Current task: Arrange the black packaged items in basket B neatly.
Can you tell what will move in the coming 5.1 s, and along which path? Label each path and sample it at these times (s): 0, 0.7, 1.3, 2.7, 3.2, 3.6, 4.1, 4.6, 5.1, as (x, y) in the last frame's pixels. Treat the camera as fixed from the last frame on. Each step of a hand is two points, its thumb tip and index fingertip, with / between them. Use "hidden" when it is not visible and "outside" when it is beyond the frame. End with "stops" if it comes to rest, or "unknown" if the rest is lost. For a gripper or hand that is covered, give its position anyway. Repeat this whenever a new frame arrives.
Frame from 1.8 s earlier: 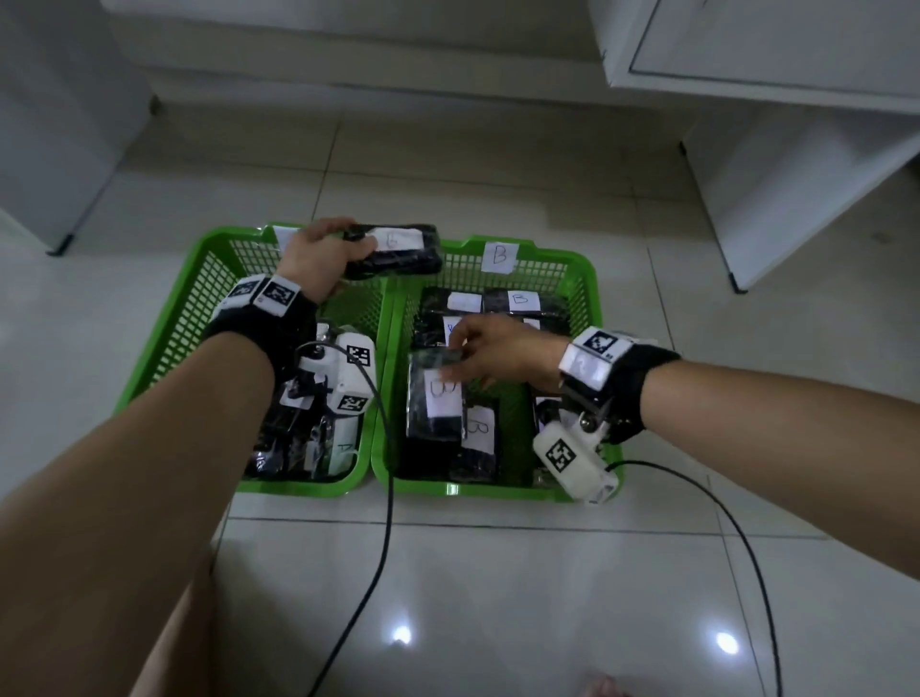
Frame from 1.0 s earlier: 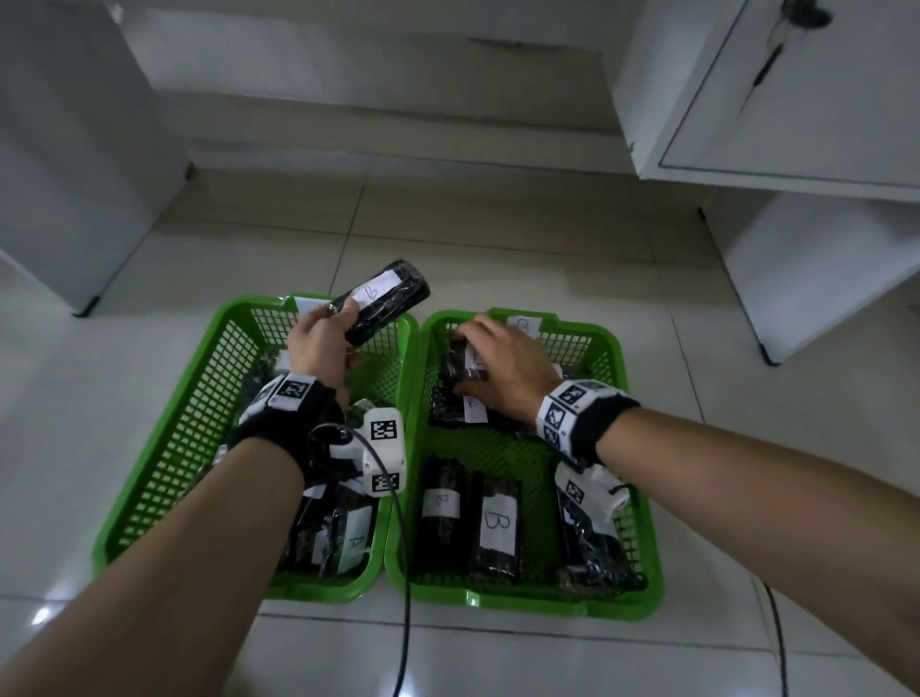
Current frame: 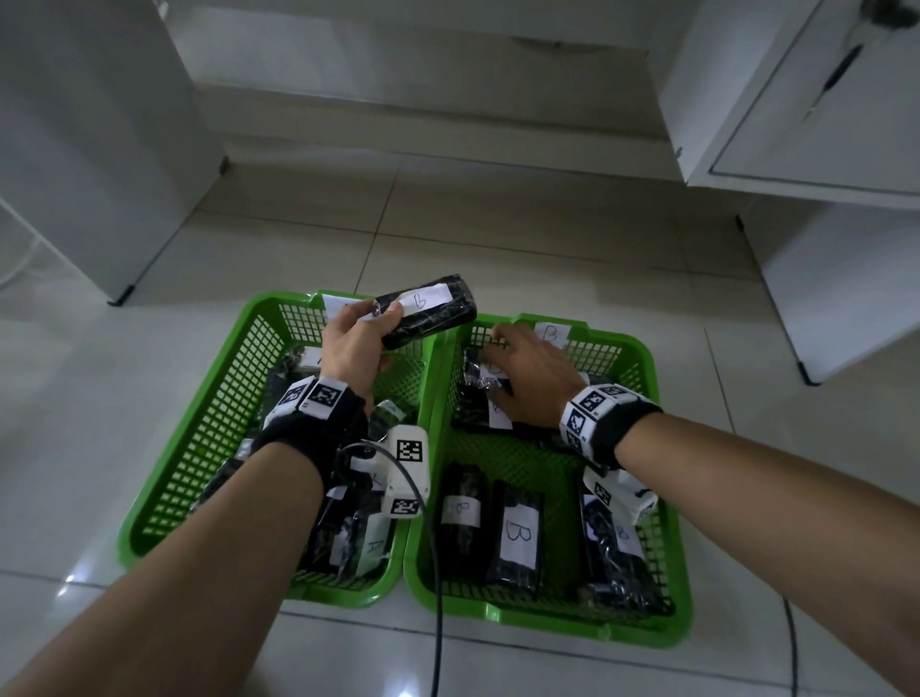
long black packet with B label: (425, 309) (479, 335) (619, 360) (582, 375) stops
black packet with large B label: (517, 537) (517, 537) (517, 537) (517, 537) (527, 491) (512, 409) (483, 423) (468, 425) (440, 419)
black wrapped packet with white label: (609, 539) (609, 539) (609, 539) (609, 539) (613, 545) (610, 539) (589, 453) (556, 393) (526, 414)
crinkled black packet with B label: (630, 560) (630, 560) (630, 560) (630, 560) (630, 560) (566, 538) (538, 531) stops
left hand: (397, 310)/(382, 305) (463, 326)/(443, 303) (518, 415)/(511, 401) (547, 495)/(530, 472) (539, 450)/(526, 440) (499, 373)/(497, 376) (529, 378)/(522, 408) (534, 392)/(518, 398) (515, 375)/(492, 386)
right hand: (496, 394)/(487, 364) (538, 375)/(545, 320) (625, 398)/(635, 352) (594, 471)/(599, 463) (614, 502)/(613, 504) (604, 504)/(588, 480) (610, 451)/(590, 431) (572, 425)/(594, 364) (543, 452)/(546, 415)

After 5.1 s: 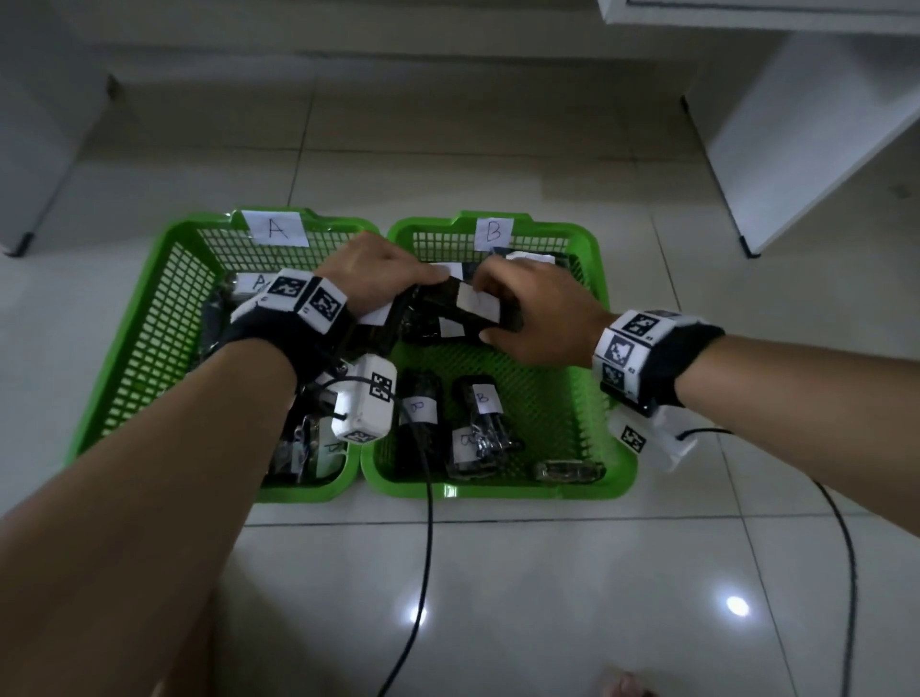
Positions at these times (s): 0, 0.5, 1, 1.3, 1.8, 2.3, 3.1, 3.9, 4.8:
black packet with large B label: (378, 316) (376, 322) (368, 330) (370, 329) (386, 321) (426, 321) (469, 276) (483, 277) (530, 316)
black wrapped packet with white label: (467, 303) (466, 355) (439, 358) (441, 355) (462, 358) stops
left hand: (450, 262)/(432, 281) (423, 273)/(405, 278) (421, 279)/(399, 260) (419, 281)/(396, 259) (423, 262)/(410, 274) (466, 297)/(439, 306) (447, 218)/(441, 248) (422, 192)/(444, 191) (465, 350)/(464, 335)
right hand: (489, 339)/(488, 302) (488, 378)/(483, 352) (464, 379)/(457, 367) (466, 366)/(475, 360) (464, 363)/(452, 328) (508, 329)/(498, 295) (503, 335)/(489, 274) (502, 316)/(531, 253) (546, 336)/(552, 311)

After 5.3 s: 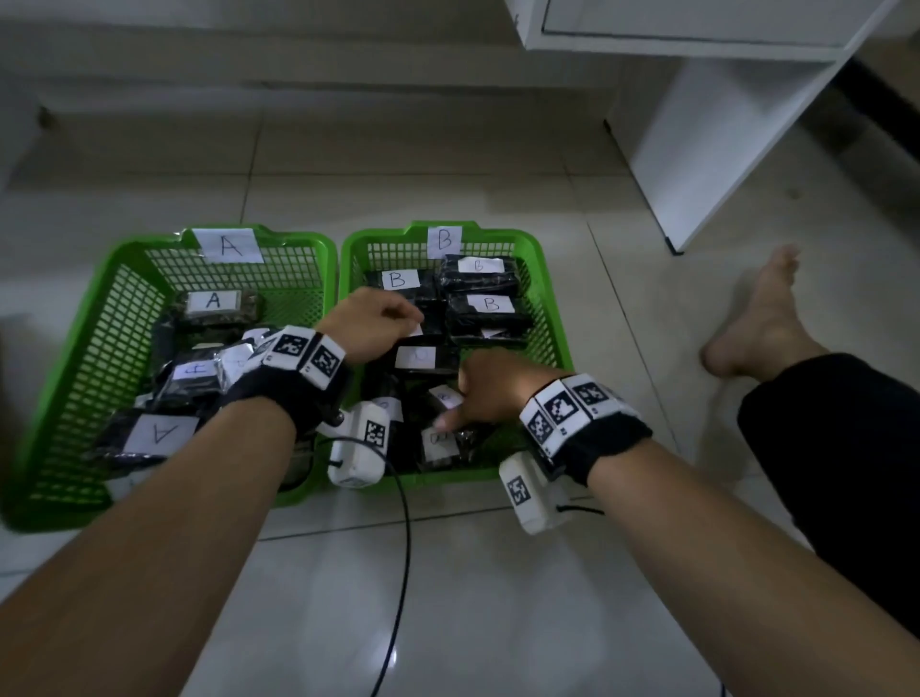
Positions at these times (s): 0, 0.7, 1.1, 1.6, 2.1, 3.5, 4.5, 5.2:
crinkled black packet with B label: (450, 402) (490, 362) (484, 362) (480, 354) (482, 354) hidden hidden (485, 364)
rounded black packet with blue B label: (387, 412) (387, 412) (387, 412) (387, 412) (387, 412) (389, 421) (403, 353) (419, 361)
left hand: (415, 323)/(424, 320) (427, 382)/(425, 379) (419, 389)/(414, 376) (416, 381)/(414, 378) (422, 381)/(414, 364) (402, 421)/(404, 372) (376, 347)/(395, 328) (397, 376)/(420, 365)
right hand: (444, 426)/(479, 406) (511, 350)/(509, 342) (499, 345)/(498, 331) (486, 339)/(489, 323) (502, 342)/(498, 332) (457, 417)/(454, 388) (423, 373)/(431, 334) (505, 430)/(504, 426)

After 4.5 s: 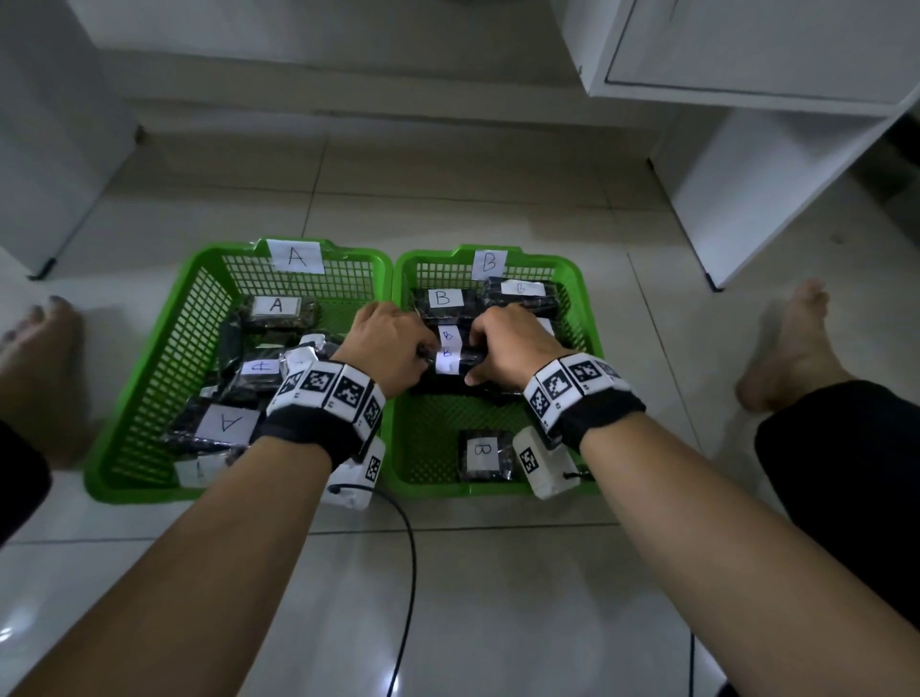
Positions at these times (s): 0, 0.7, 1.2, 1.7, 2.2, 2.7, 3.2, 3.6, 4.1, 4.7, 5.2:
small square packet with black B: (484, 456) (484, 456) (484, 456) (487, 438) (451, 300) (447, 291) (419, 266) (394, 271) (385, 275) (434, 262) (502, 268)
small square packet with red B: (550, 474) (550, 474) (552, 448) (566, 395) (556, 328) (532, 307) (524, 303) (493, 292) (435, 291) stops
left hand: (426, 358)/(443, 342) (443, 387)/(464, 379) (496, 407)/(506, 413) (487, 438)/(498, 402) (454, 316)/(461, 302) (455, 330)/(426, 271) (416, 284)/(412, 278) (429, 296)/(387, 253) (413, 310)/(373, 240) (457, 302)/(431, 232) (419, 309)/(441, 281)
right hand: (467, 386)/(476, 351) (544, 448)/(542, 444) (552, 417)/(547, 432) (575, 371)/(563, 383) (564, 299)/(534, 324) (515, 351)/(519, 286) (512, 343)/(517, 284) (471, 314)/(491, 284) (439, 317)/(438, 292) (449, 263)/(438, 231) (505, 299)/(508, 257)

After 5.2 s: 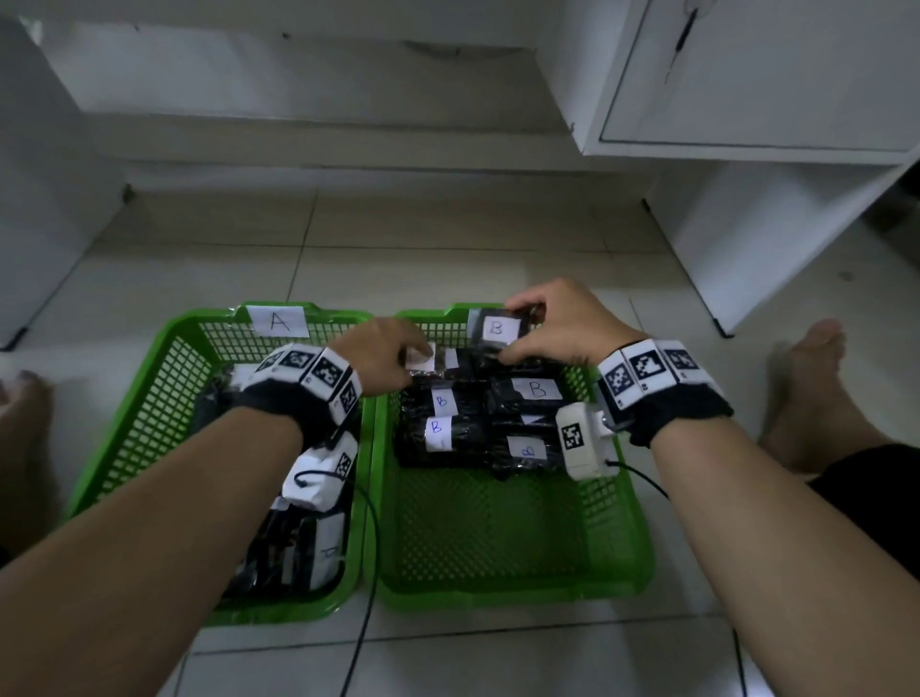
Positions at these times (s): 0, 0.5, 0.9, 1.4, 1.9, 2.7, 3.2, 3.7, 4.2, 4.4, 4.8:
crinkled black packet with B label: (526, 451) (526, 451) (526, 451) (526, 451) (526, 451) (526, 451) (526, 451) (523, 453) (545, 430) (546, 415) (545, 405)
small square packet with black B: (497, 329) (557, 327) (537, 350) (512, 347) (464, 355) (461, 349) (465, 349) (468, 354) (476, 345) (474, 345) (466, 354)
left hand: (408, 377)/(432, 344) (438, 383)/(445, 362) (446, 465)/(460, 414) (415, 368)/(430, 352) (424, 378)/(432, 346) (431, 371)/(429, 347) (424, 370)/(434, 329) (462, 378)/(459, 335) (472, 376)/(470, 332) (466, 376)/(465, 332) (461, 392)/(460, 339)
right hand: (502, 365)/(503, 318) (556, 359)/(564, 310) (538, 384)/(544, 334) (511, 381)/(514, 338) (474, 374)/(476, 354) (468, 377)/(464, 350) (474, 374)/(475, 356) (545, 470)/(544, 438) (540, 461)/(555, 433) (542, 442)/(553, 418) (532, 428)/(551, 407)

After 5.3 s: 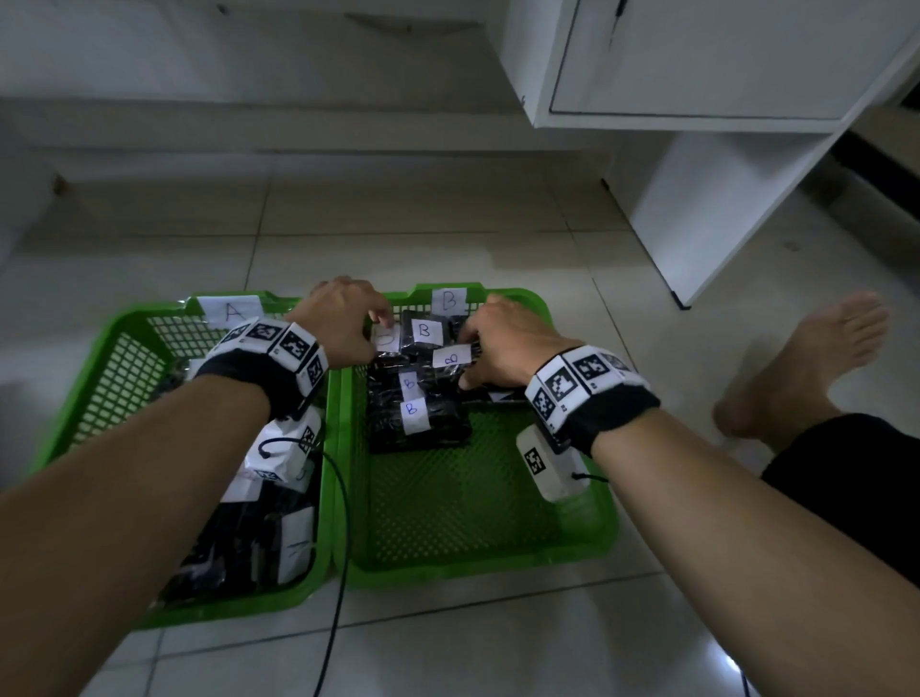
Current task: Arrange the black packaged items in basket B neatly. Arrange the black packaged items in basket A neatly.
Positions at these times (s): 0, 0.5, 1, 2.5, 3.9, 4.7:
long black packet with B label: hidden hidden hidden (481, 329) hidden (499, 332)
crinkled black packet with B label: (451, 358) (406, 376) (406, 379) (416, 382) (416, 381) (405, 381)
left hand: (375, 357)/(387, 332) (397, 395)/(389, 357) (397, 403)/(395, 341) (437, 361)/(437, 319) (397, 454)/(394, 385) (392, 398)/(376, 370)
right hand: (453, 391)/(461, 351) (423, 382)/(437, 356) (453, 365)/(431, 342) (503, 344)/(496, 327) (450, 383)/(450, 339) (418, 380)/(412, 346)

